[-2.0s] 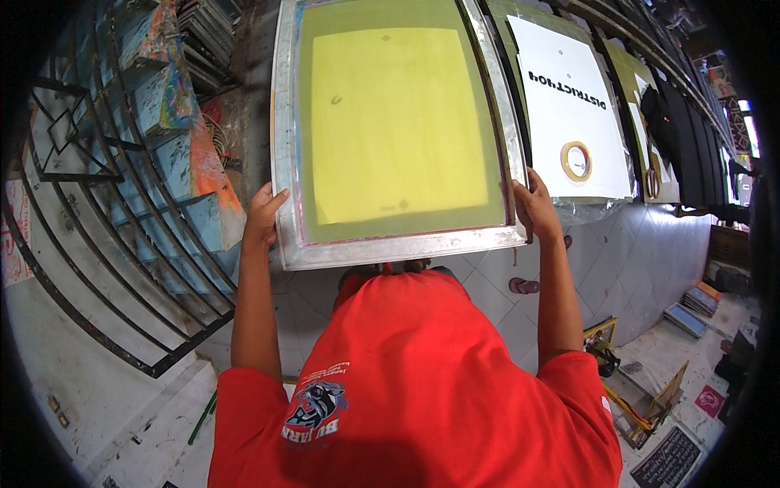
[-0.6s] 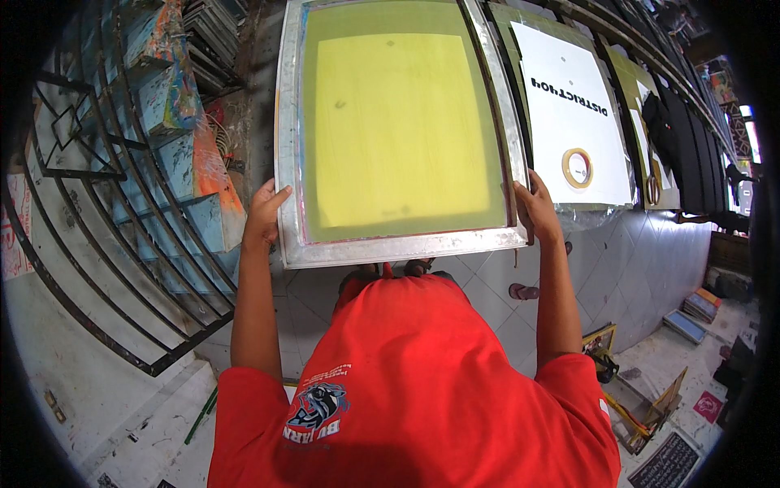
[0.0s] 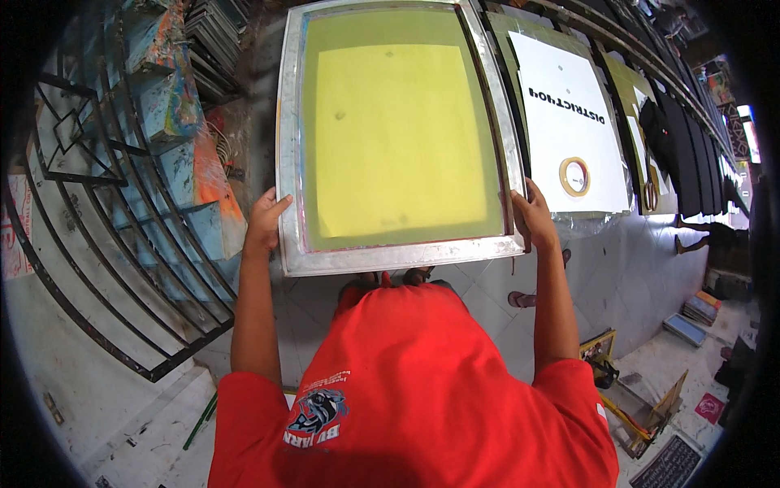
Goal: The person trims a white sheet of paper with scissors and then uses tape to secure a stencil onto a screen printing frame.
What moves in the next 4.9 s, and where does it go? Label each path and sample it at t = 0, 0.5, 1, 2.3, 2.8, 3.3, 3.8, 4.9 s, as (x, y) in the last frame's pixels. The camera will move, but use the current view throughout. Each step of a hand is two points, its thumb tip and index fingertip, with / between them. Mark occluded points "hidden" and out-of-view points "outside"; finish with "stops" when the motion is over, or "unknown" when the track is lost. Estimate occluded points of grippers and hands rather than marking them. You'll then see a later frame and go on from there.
left hand: (291, 196)/(295, 185) (292, 195)/(296, 184) (293, 193)/(295, 183) (291, 195)/(295, 186) (292, 196)/(297, 187) (293, 195)/(296, 188) (288, 196)/(288, 185) (327, 170)/(308, 147)
right hand: (512, 192)/(519, 181) (512, 192)/(519, 178) (512, 191)/(518, 177) (512, 192)/(520, 179) (512, 192)/(519, 179) (512, 193)/(516, 180) (509, 192)/(528, 173) (470, 155)/(486, 129)

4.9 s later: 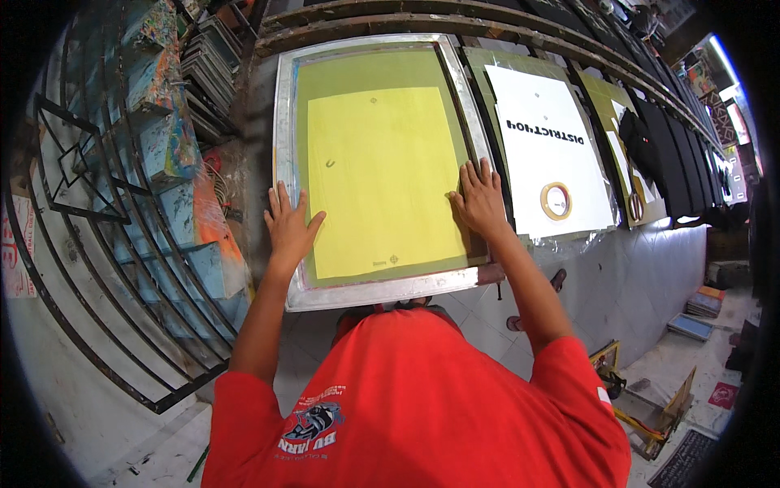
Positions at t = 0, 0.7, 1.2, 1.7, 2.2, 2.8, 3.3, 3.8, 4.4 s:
screen printing frame with yellow mesh: (383, 165) (383, 163) (383, 163) (388, 167) (388, 171) (390, 161) outside hidden (123, 329)
left hand: (321, 214)/(302, 192) (323, 210)/(307, 188) (318, 207)/(300, 187) (286, 238)/(272, 229) (285, 265)/(290, 257) (236, 250)/(237, 212) (78, 58)/(135, 22) unknown
right hand: (454, 192)/(467, 166) (450, 186)/(463, 163) (466, 219)/(476, 192) (444, 287)/(444, 262) (453, 280)/(449, 267) (483, 263)/(479, 231) outside unknown

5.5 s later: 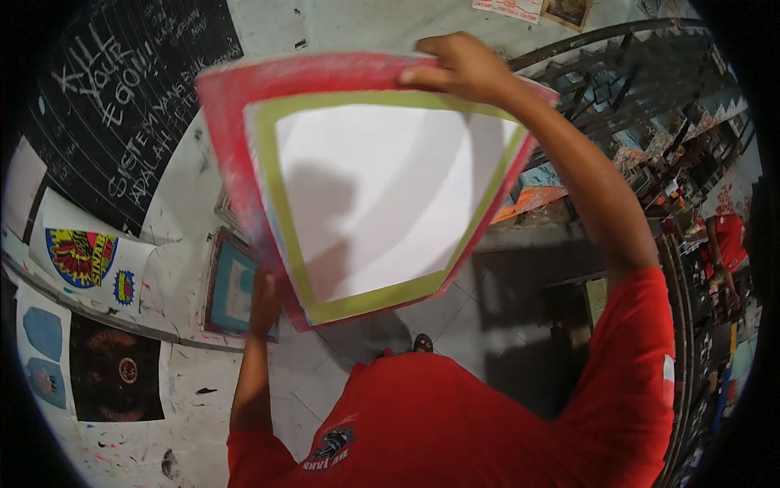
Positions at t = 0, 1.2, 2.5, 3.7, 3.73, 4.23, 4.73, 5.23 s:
screen printing frame with yellow mesh: (372, 195) (307, 213) (292, 197) (288, 191) (288, 191) (288, 191) hidden hidden
left hand: (271, 271)/(267, 261) (275, 226)/(270, 232) (275, 209)/(265, 213) (272, 206)/(262, 198) (275, 205)/(265, 197) (341, 220)/(343, 216) (438, 266)/(439, 264) (581, 363)/(586, 361)
right hand: (399, 82)/(432, 70) (439, 300)/(444, 292) (423, 284)/(433, 286) (398, 275)/(408, 279) (398, 277)/(408, 281) (384, 325)/(392, 334) (420, 429)/(419, 438) (584, 438)/(586, 448)

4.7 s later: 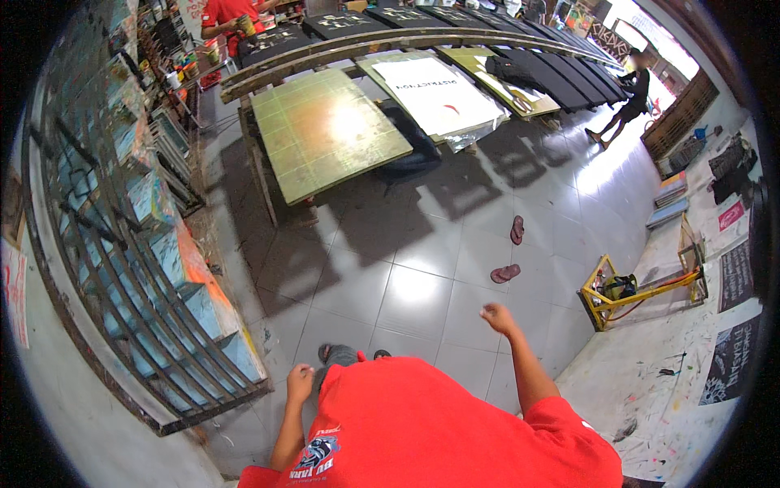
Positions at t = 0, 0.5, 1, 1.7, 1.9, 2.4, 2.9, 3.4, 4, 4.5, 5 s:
white sheet printed DISTRICT404: (435, 95) (435, 95) (435, 87) (424, 99) (400, 101) (341, 138) (339, 130) (331, 133) stops
roll of masking tape: (450, 111) (450, 111) (445, 121) (484, 99) stops
left hand: (309, 370)/(306, 368) (376, 185)/(372, 179) (415, 128)/(399, 127) (387, 135)/(384, 136) (344, 138)/(341, 136) (292, 188)/(291, 191) (298, 179)/(297, 181) (296, 185)/(292, 188) (298, 187)/(285, 183) stops
right hand: (477, 313)/(483, 306) (447, 149)/(454, 142) (447, 135)/(448, 128) (483, 107)/(486, 105) (481, 113)/(484, 110) (474, 108)/(474, 102) (404, 156)/(410, 149) (392, 171)/(383, 158) (390, 163)/(384, 161) stops

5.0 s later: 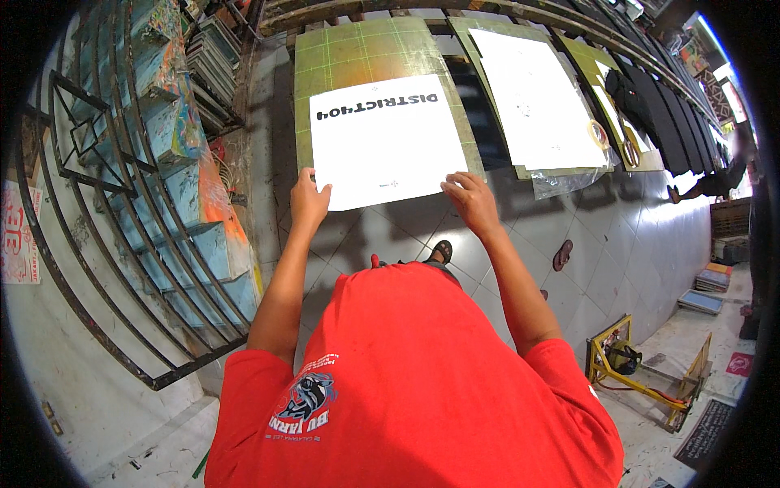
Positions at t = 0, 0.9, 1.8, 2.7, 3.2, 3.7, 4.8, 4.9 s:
left hand: (329, 185)/(312, 171) (363, 209)/(353, 180) (389, 217)/(396, 193) (384, 211)/(396, 193) (375, 205)/(381, 189) (371, 192)/(370, 188) (372, 206)/(371, 198) (372, 205)/(371, 198)

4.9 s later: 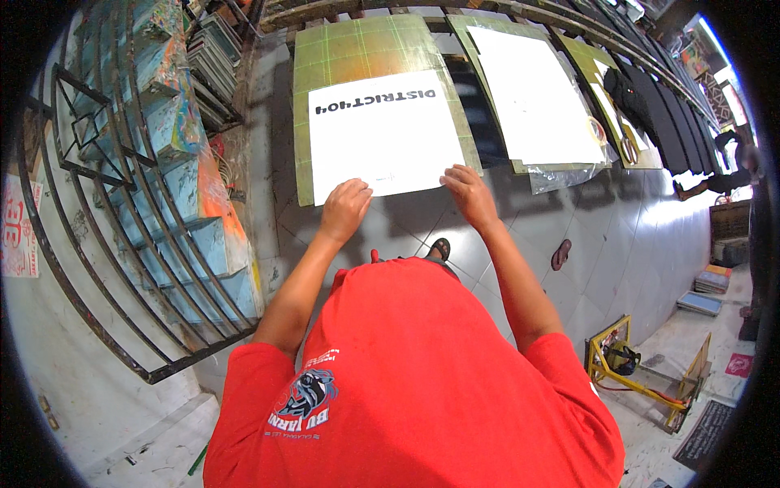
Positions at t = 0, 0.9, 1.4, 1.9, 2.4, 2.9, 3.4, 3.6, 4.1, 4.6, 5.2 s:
roll of masking tape: (595, 131) (595, 131) (595, 131) (595, 131) (592, 134) (564, 177) (538, 206) (521, 193) (516, 187) stops
left hand: (369, 198)/(368, 191) (369, 201)/(369, 192) (372, 207)/(369, 193) (380, 215)/(376, 199) (444, 211)/(444, 198) (552, 199)/(544, 182) (543, 232)/(526, 226) (536, 219)/(517, 213) (533, 210)/(511, 208) (531, 215)/(511, 215) (536, 211)/(514, 210)
right hand: (457, 189)/(444, 179) (457, 191)/(445, 179) (463, 193)/(464, 183) (565, 192)/(570, 190) (591, 148)/(595, 140) (575, 202)/(568, 193) (542, 228)/(520, 199) (530, 213)/(515, 192) (521, 191)/(512, 175) (514, 200)/(504, 183) (522, 190)/(513, 170)

